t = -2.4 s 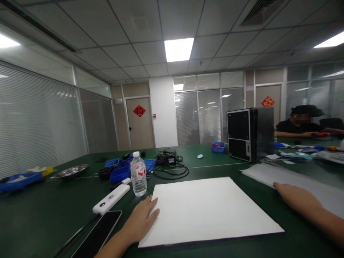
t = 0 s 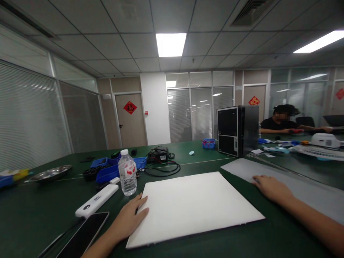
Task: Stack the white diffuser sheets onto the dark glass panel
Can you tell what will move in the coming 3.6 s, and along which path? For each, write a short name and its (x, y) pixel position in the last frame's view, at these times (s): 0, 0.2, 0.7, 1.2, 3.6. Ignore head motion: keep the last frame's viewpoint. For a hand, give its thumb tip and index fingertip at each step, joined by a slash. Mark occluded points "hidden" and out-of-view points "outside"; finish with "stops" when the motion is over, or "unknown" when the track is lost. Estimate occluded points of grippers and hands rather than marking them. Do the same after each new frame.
translucent diffuser sheet: (282, 183) (283, 186) (216, 200) (201, 201) (188, 194)
left hand: (147, 208)/(146, 197) (147, 209)/(147, 197) (148, 208)/(146, 194) (148, 208)/(147, 195) (137, 197)/(144, 195)
right hand: (253, 182)/(254, 179) (257, 180)/(253, 177) (223, 213)/(213, 202) (228, 191)/(225, 188) (240, 181)/(233, 177)

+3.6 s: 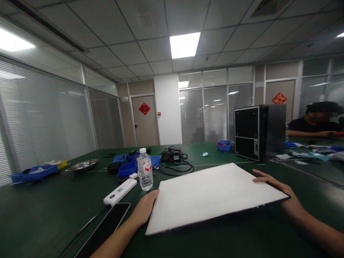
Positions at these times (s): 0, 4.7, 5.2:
dark glass panel: (207, 217) (207, 205) (207, 205)
translucent diffuser sheet: (207, 193) (275, 179) (220, 204)
left hand: (156, 192)/(162, 190) (151, 202)/(160, 189) (153, 201)/(162, 190)
right hand: (263, 187)/(254, 181) (263, 187)/(255, 185) (229, 232)/(218, 227)

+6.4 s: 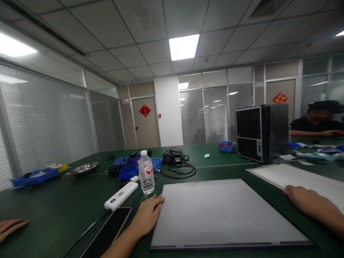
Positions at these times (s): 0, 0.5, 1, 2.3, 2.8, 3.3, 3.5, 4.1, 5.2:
opaque white sheet: hidden hidden (315, 187) (315, 187) (315, 187) (315, 187) (315, 187) (315, 187) (303, 185)
translucent diffuser sheet: hidden hidden hidden hidden (314, 187) (272, 197) (250, 206) (224, 213) (217, 211)
translucent diffuser sheet: (304, 186) (281, 190) hidden (216, 211) (215, 210) hidden hidden hidden hidden
right hand: (286, 191)/(289, 194) (264, 195)/(255, 189) unknown

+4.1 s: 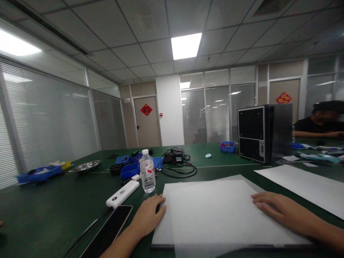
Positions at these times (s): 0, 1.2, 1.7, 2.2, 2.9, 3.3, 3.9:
opaque white sheet: (309, 188) (308, 187) (293, 187) (240, 211) (225, 210) (222, 211) (221, 197)
translucent diffuser sheet: (226, 214) (218, 212) (218, 212) hidden hidden hidden hidden
right hand: (259, 206)/(253, 202) (291, 191)/(299, 195) (282, 197)/(273, 186) (247, 240)/(231, 233) (247, 226)/(235, 217) (262, 201)/(261, 197) (270, 192)/(262, 181)

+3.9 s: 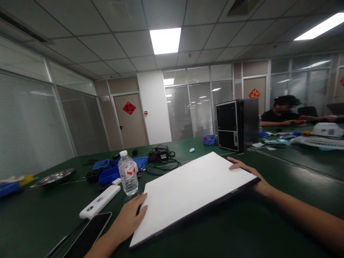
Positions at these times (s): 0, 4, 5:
dark glass panel: (198, 204) (187, 194) hidden
opaque white sheet: (188, 190) (272, 164) (195, 197)
left hand: (146, 204)/(148, 194) (142, 210)/(144, 199) (151, 214)/(151, 202)
right hand: (236, 177)/(231, 168) (265, 174)/(270, 172) (210, 216)/(200, 192)

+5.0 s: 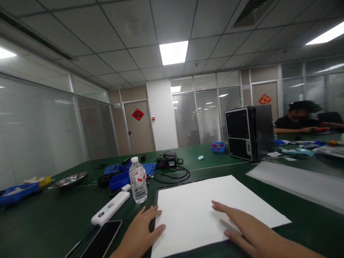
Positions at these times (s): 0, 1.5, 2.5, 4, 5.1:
opaque white sheet: (210, 211) (198, 212) hidden hidden hidden
translucent diffuser sheet: (304, 183) (240, 211) (203, 214) hidden hidden
translucent diffuser sheet: hidden (304, 188) (304, 188) (257, 209) (202, 211)
left hand: (163, 225)/(163, 212) (155, 223)/(158, 211) stops
right hand: (229, 234)/(216, 206) (240, 212)/(237, 211) (242, 221)/(233, 215) (254, 197)/(254, 199) (248, 203)/(242, 200)

